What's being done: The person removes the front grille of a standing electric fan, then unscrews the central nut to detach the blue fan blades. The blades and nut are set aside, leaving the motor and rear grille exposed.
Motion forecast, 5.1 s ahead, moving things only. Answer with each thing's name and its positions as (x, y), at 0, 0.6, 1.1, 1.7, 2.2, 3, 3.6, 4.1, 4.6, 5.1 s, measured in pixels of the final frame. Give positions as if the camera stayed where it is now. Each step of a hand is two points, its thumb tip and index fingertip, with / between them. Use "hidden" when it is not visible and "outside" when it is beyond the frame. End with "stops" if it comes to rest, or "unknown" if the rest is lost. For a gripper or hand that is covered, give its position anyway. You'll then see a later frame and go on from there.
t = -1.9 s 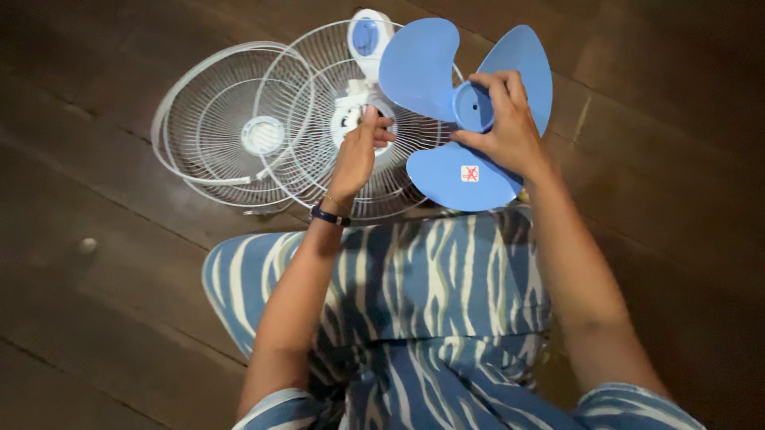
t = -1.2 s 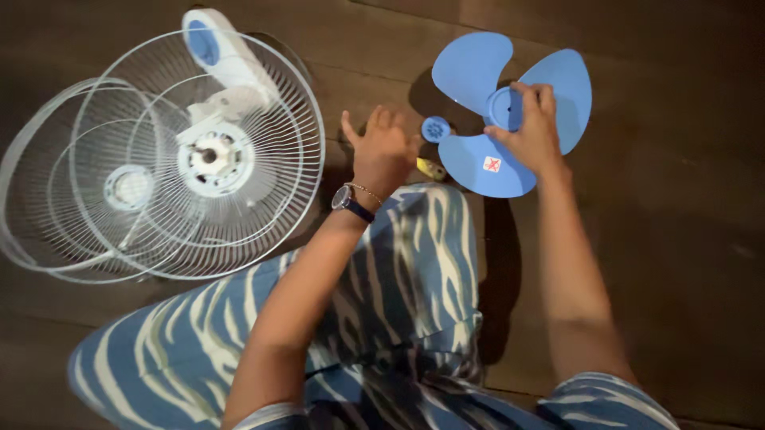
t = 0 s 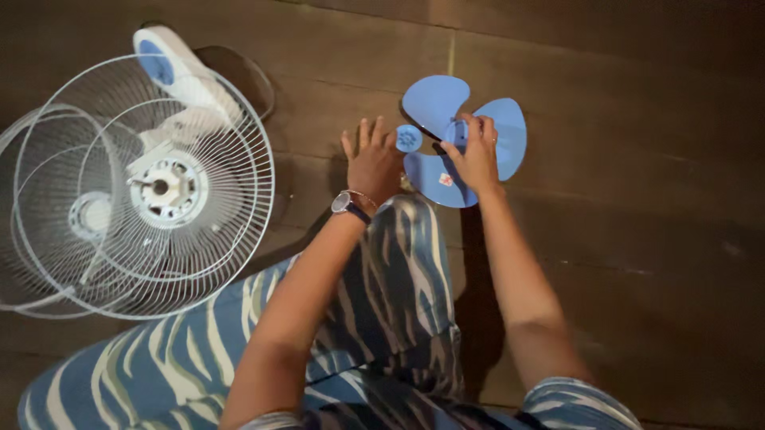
white fan body with rear grille: (166, 188) (166, 188) (166, 188) (201, 188) (192, 184) (194, 184) (194, 183) (195, 184) stops
white plastic grille lock nut: (161, 188) (161, 188) (161, 188) (210, 185) (220, 182) (225, 180) (213, 180) stops
left hand: (400, 166)/(397, 132) (263, 165)/(262, 128) (79, 218)/(46, 210) (116, 205)/(78, 174) (123, 212)/(74, 169) (120, 216)/(69, 166) (122, 214)/(70, 168) (122, 212)/(70, 167) (124, 209)/(75, 167) (127, 209)/(82, 170)
right hand: (444, 146)/(464, 116) (326, 156)/(324, 138) (249, 199)/(233, 181) (225, 204)/(225, 161) (222, 197)/(235, 164) (232, 199)/(234, 162) (227, 201)/(215, 161) (232, 203)/(211, 167) (232, 203)/(214, 166) (229, 210)/(221, 160)

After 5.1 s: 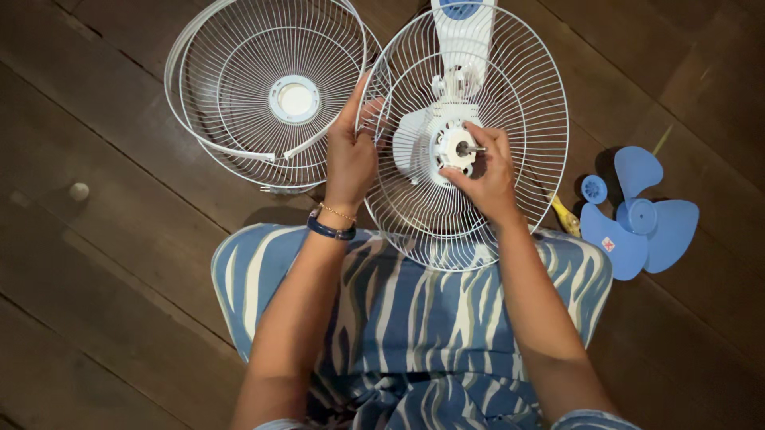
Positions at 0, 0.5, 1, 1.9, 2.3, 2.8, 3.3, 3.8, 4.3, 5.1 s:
right hand: (441, 174)/(466, 127) (440, 163)/(473, 140) (437, 162)/(474, 144) (443, 166)/(462, 131) (440, 169)/(474, 129) (444, 168)/(468, 128) stops

